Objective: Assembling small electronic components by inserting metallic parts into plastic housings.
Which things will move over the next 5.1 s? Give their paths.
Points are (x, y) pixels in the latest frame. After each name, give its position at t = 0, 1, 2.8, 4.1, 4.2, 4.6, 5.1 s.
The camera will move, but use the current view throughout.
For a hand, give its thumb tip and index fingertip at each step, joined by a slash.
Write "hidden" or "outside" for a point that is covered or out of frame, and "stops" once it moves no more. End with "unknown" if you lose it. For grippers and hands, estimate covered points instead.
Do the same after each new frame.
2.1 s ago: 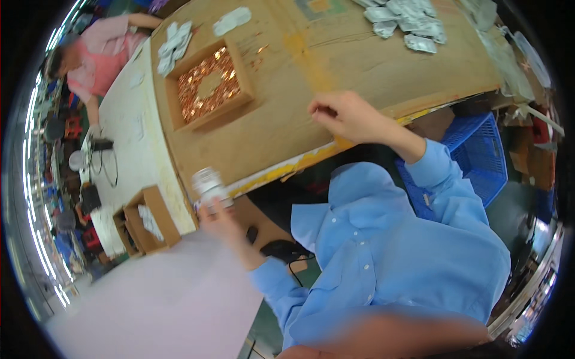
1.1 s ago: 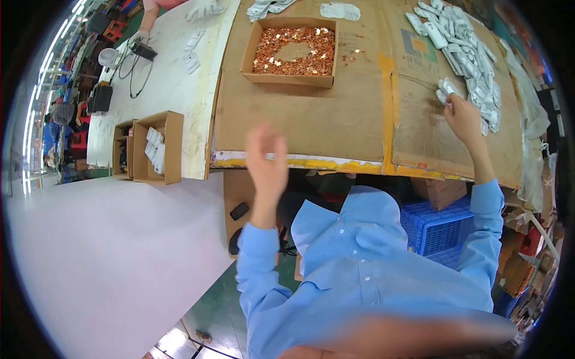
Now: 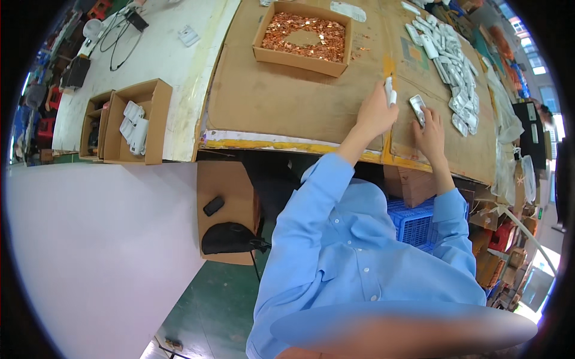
white plastic housing: (390, 92) (351, 99) (344, 154) (364, 168) (365, 170) (367, 173) (369, 174)
white plastic housing: (419, 109) (400, 113) (406, 109) stops
white plastic housing: hidden (408, 104) (421, 110) stops
left hand: (393, 102)/(385, 84) (362, 98)/(359, 95) (350, 154)/(350, 137) (369, 161)/(374, 160) (371, 161)/(374, 162) (368, 164)/(373, 165) (373, 166)/(376, 166)
right hand: (417, 121)/(422, 107) (403, 99)/(406, 87) (362, 143)/(359, 138) (380, 160)/(386, 150) (382, 161)/(389, 150) (382, 159)/(386, 153) (382, 165)/(387, 154)

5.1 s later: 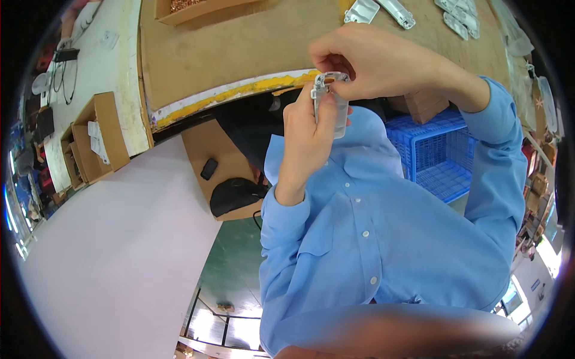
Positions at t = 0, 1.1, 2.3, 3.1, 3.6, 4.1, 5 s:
white plastic housing: (332, 103) (320, 101) (107, 44) stops
white plastic housing: (362, 12) (362, 12) (354, 24) (248, 117) (254, 118) (263, 113) (297, 112)
left hand: (331, 92)/(340, 90) (325, 100)/(318, 89) (280, 60)/(243, 29) (268, 114)/(245, 102) (271, 115)/(253, 101) (279, 109)/(265, 98) (299, 107)/(292, 94)
right hand: (341, 88)/(344, 72) (339, 88)/(341, 72) (354, 51)/(364, 13) outside outside outside outside/(264, 4)

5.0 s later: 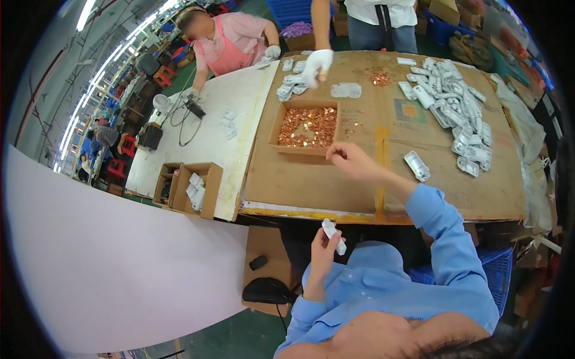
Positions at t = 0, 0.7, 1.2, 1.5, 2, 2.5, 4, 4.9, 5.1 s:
white plastic housing: (333, 236) (327, 251) (324, 265) (339, 265) (338, 270) (332, 277) (327, 265) stops
small copper contact: hidden (351, 216) (352, 236) (374, 243) (362, 253) (339, 261) (340, 253) (339, 255) hidden
left hand: (336, 234)/(336, 225) (315, 244)/(331, 233) (313, 256)/(330, 240) (329, 253)/(350, 242) (327, 258)/(346, 248) (329, 264)/(343, 251) (341, 262)/(349, 251) (340, 261)/(345, 250) (338, 261)/(344, 251)
right hand: (334, 158)/(331, 159) (353, 213)/(349, 213) (352, 231)/(349, 231) (375, 239)/(372, 239) (366, 255)/(363, 251) (344, 262)/(342, 259) (346, 255)/(347, 252) (344, 256)/(347, 252) (340, 256)/(346, 249)

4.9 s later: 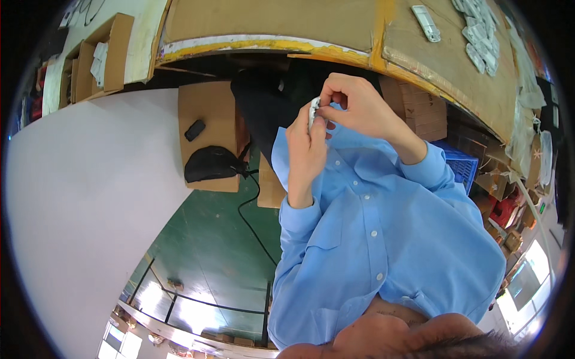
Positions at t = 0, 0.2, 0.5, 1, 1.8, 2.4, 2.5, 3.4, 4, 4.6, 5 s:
white plastic housing: (316, 119) (316, 119) (318, 123) (320, 122) (323, 119) (327, 108) (329, 93) outside outside stops
white plastic housing: (426, 23) (426, 23) (426, 23) (426, 23) (426, 23) (426, 23) (426, 23) (417, 32) (317, 46) (275, 73) (275, 68)
left hand: (319, 118)/(324, 102) (316, 117)/(323, 104) (315, 117)/(323, 108) (318, 117)/(327, 109) (322, 114)/(330, 104) (331, 107)/(332, 95) (334, 105)/(328, 91) outside/(133, 4) (297, 34)/(306, 33) (281, 73)/(278, 60) (281, 66)/(280, 55)
right hand: (325, 111)/(332, 105) (322, 110)/(331, 99) (322, 112)/(333, 101) (327, 115)/(336, 104) (331, 110)/(337, 100) (336, 98)/(341, 87) (338, 84)/(343, 74) (420, 51)/(424, 45) (350, 52)/(342, 38) outside outside

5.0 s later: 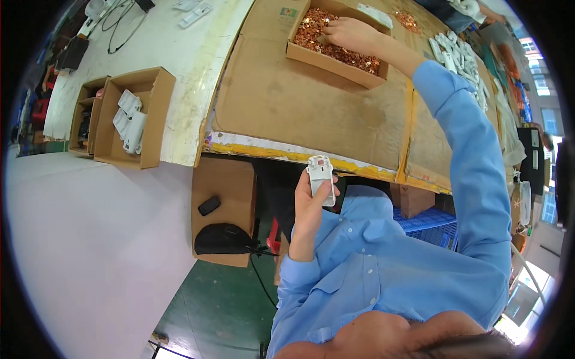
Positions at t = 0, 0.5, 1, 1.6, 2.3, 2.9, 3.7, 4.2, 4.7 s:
white plastic housing: (322, 180) (330, 189) (381, 177) (410, 198) (408, 207) (408, 207) (403, 207) (390, 192) (193, 77)
left hand: (328, 180)/(324, 166) (335, 188)/(332, 175) (381, 173)/(376, 159) (405, 191)/(401, 179) (400, 193)/(400, 191) (400, 195)/(400, 189) (397, 198)/(395, 193) (375, 194)/(374, 187) (189, 78)/(184, 81)
right hand: (338, 40)/(332, 38) (337, 42)/(335, 38) (401, 164)/(400, 161) (411, 187)/(412, 184) (407, 195)/(411, 184) (406, 195)/(409, 190) (403, 197)/(408, 190) (395, 180)/(397, 171) (454, 155)/(458, 151)

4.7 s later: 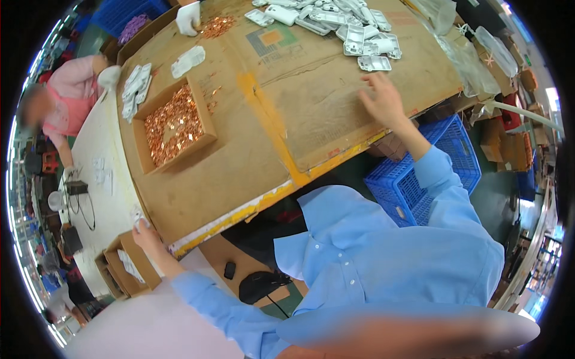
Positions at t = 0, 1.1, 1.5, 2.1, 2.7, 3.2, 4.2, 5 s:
white plastic housing: (138, 218) (113, 186) stops
white plastic housing: (374, 64) (364, 68) (262, 224) (239, 234) (243, 230) (240, 230) (287, 228) (290, 228)
left hand: (138, 218)/(139, 219) (256, 219)/(242, 216) (294, 211)/(256, 204) (253, 228)/(243, 223) (255, 226)/(245, 219) (252, 226)/(241, 215) (290, 219)/(283, 203) (290, 216)/(289, 205)
right hand: (361, 89)/(364, 79) (370, 75)/(372, 73) (276, 232)/(273, 226) (177, 109)/(175, 104) (181, 100)/(183, 95) (186, 125)/(190, 122) (291, 212)/(288, 211) (295, 214)/(294, 205)

